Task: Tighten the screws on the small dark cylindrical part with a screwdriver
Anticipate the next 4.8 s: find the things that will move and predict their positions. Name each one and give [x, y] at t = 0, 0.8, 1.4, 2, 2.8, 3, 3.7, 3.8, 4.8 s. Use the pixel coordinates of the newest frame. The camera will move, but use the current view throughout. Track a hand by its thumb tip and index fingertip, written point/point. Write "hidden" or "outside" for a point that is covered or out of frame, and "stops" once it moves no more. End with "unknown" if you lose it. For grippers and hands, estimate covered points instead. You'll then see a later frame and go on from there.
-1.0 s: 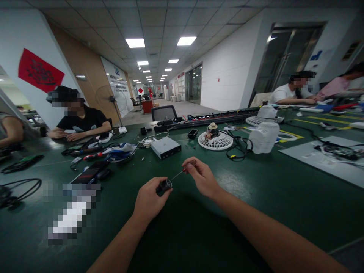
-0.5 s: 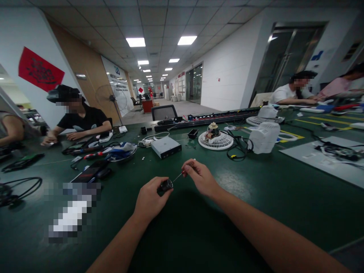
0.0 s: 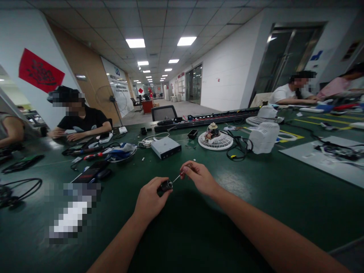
small dark cylindrical part: [164, 187] [111, 181] [138, 179] [168, 193] [167, 191] [166, 190] [170, 196] stops
thin red-handled screwdriver: [182, 174] [184, 174] hidden hidden [192, 173] [193, 172] hidden hidden [192, 177]
small round metal cap: hidden [177, 180] [177, 180] [175, 185] [174, 185] [173, 185] [176, 196] [176, 197] hidden
left hand: [170, 190]/[169, 180] [115, 181]/[108, 184] [141, 180]/[138, 176] [171, 196]/[173, 188] [173, 195]/[174, 185] [172, 194]/[173, 184] [173, 200]/[178, 192] stops
right hand: [183, 167]/[181, 172] [184, 169]/[182, 171] [186, 168]/[182, 171] [178, 186]/[175, 182] [175, 188]/[173, 186] [175, 189]/[171, 184] [177, 194]/[179, 189] [177, 195]/[179, 189] [176, 199]/[176, 192]

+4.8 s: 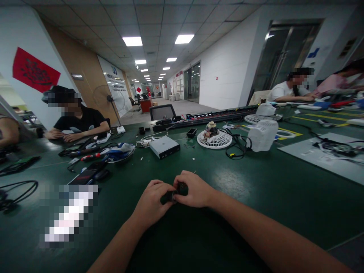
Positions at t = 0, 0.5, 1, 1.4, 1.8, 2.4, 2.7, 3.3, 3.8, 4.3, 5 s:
small dark cylindrical part: [167, 197] [166, 197] [158, 185] [163, 189] [162, 189] [163, 188] [163, 188] [163, 188] [163, 191] stops
thin red-handled screwdriver: [191, 177] [190, 181] [182, 173] [181, 172] [181, 174] [181, 174] [181, 173] [184, 170] hidden hidden hidden
left hand: [172, 200]/[176, 192] [170, 199]/[175, 191] [164, 188]/[162, 178] [168, 192]/[167, 180] [168, 192]/[168, 180] [168, 192]/[167, 180] [169, 193]/[168, 180] [168, 193]/[168, 181] [167, 194]/[168, 183] [167, 195]/[168, 184] [169, 197]/[170, 185]
right hand: [175, 199]/[175, 191] [173, 196]/[174, 191] [183, 164]/[179, 165] [183, 164]/[180, 169] [183, 165]/[181, 171] [182, 166]/[180, 172] [182, 166]/[180, 172] [185, 165]/[184, 170] [199, 164]/[202, 157] [198, 154]/[200, 153] [196, 147]/[196, 146]

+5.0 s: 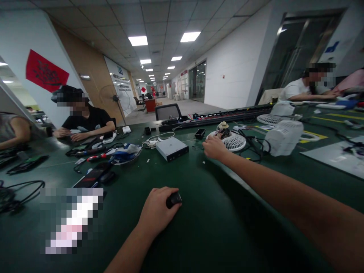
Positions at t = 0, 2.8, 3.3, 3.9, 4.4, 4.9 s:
small dark cylindrical part: [173, 199] [171, 196] [168, 192] [171, 194] stops
thin red-handled screwdriver: hidden [225, 172] [203, 173] [196, 181] stops
left hand: [179, 204]/[179, 191] [175, 200]/[178, 187] [173, 196]/[173, 185] [177, 198]/[177, 185] stops
right hand: [206, 148]/[205, 148] [208, 196]/[192, 186] [205, 167]/[203, 167] [199, 182]/[193, 179] [198, 182]/[193, 182] [197, 184]/[193, 184]

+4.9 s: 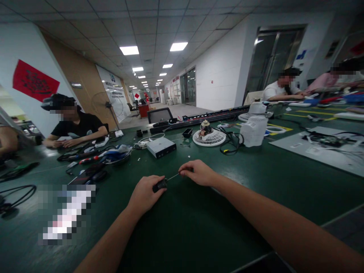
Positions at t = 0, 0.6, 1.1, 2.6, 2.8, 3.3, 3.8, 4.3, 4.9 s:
thin red-handled screwdriver: [180, 173] [187, 158] [185, 175] hidden hidden [185, 175] [186, 173] stops
left hand: [163, 189]/[165, 177] [163, 187]/[164, 177] [163, 187]/[163, 178] [169, 192]/[172, 183] [168, 192]/[170, 183] [167, 191]/[169, 181] [168, 192]/[171, 183] stops
right hand: [181, 174]/[178, 175] [186, 161]/[181, 161] [174, 183]/[173, 179] [175, 186]/[175, 182] [174, 186]/[175, 181] [175, 186]/[171, 185] [176, 185]/[173, 184] [175, 187]/[174, 186] [173, 187]/[174, 183]

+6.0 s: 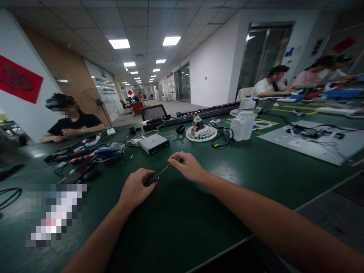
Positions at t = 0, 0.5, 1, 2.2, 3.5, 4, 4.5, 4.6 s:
small dark cylindrical part: [150, 179] [150, 180] [152, 181] [154, 178] [161, 185] [163, 184] [151, 181] [151, 183]
thin red-handled screwdriver: [169, 165] [170, 171] [171, 172] [173, 168] [171, 166] [168, 167] [176, 169] [176, 173]
small round metal cap: hidden hidden [172, 182] [173, 179] [164, 183] [165, 183] hidden hidden
left hand: [154, 182]/[155, 174] [154, 182]/[155, 175] [155, 183]/[157, 176] [156, 182]/[158, 171] [165, 191]/[165, 184] [166, 191]/[166, 183] [156, 186]/[153, 180] [156, 186]/[154, 180]
right hand: [168, 161]/[168, 163] [174, 170]/[168, 170] [174, 171]/[171, 173] [173, 181]/[176, 177] [162, 185]/[169, 178] [162, 183]/[169, 178] [178, 169]/[175, 170] [178, 172]/[173, 172]

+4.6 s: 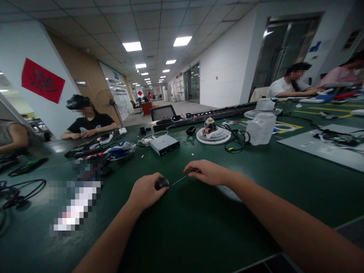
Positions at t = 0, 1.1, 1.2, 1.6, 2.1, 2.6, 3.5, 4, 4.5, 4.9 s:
small dark cylindrical part: [162, 184] [164, 185] [165, 185] [163, 184] [164, 184] [160, 181] [163, 179] [167, 186] [167, 189] [164, 182]
thin red-handled screwdriver: [187, 175] [186, 178] [185, 177] [184, 175] [183, 178] [186, 164] [181, 163] [177, 169] [174, 170] [177, 167]
left hand: [166, 187]/[164, 181] [169, 189]/[168, 183] [169, 189]/[168, 183] [168, 188]/[167, 181] [167, 188]/[168, 180] [165, 184]/[164, 178] [168, 185]/[166, 178] [173, 192]/[174, 186] [173, 195]/[175, 189] [168, 187]/[169, 181]
right hand: [189, 174]/[184, 174] [185, 175]/[183, 180] [185, 174]/[183, 178] [185, 174]/[183, 178] [184, 176]/[183, 180] [186, 167]/[185, 168] [174, 179]/[181, 175] [174, 185]/[183, 179] [172, 190]/[178, 182] [177, 173]/[180, 176]

